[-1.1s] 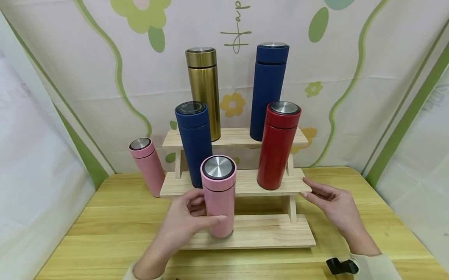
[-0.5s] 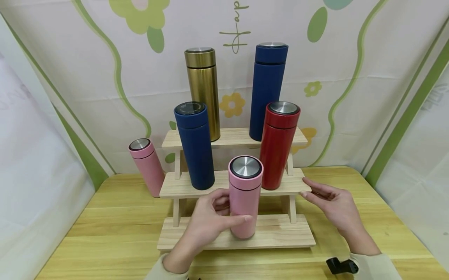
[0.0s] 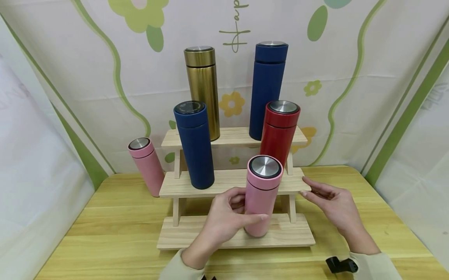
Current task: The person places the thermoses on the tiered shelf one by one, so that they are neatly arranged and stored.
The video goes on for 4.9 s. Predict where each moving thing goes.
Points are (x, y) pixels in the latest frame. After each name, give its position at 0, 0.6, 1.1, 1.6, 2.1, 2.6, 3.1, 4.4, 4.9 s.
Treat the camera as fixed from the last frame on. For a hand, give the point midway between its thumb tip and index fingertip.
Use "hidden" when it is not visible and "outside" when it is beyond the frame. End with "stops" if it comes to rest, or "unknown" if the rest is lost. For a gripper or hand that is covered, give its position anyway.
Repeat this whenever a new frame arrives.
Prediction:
pink thermos with steel lid: (261, 197) (273, 198) (278, 200) (282, 200) stops
left hand: (260, 204) (273, 205) (278, 207) (282, 207) (282, 208) (284, 208) (284, 208) (249, 209) (233, 215)

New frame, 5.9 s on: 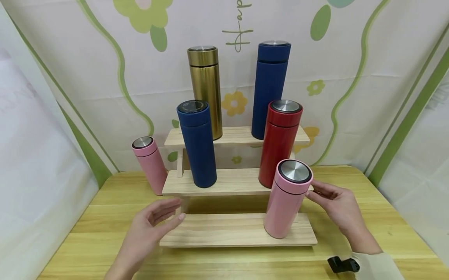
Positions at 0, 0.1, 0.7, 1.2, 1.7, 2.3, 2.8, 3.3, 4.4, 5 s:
pink thermos with steel lid: (151, 166) (151, 166) (151, 166) (151, 166) (151, 166) (151, 165) (151, 165) (150, 166) (146, 169) (146, 175)
left hand: (180, 208) (173, 205) (149, 189) (144, 174) (150, 167) (152, 167) (154, 168) (154, 167) (150, 171) (146, 176)

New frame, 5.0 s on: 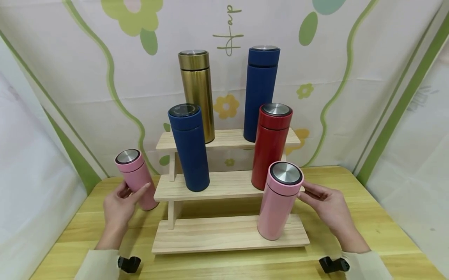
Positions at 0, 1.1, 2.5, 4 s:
pink thermos with steel lid: (138, 180) (139, 187) (129, 202) (136, 207)
left hand: (137, 181) (138, 188) (127, 205) (138, 217)

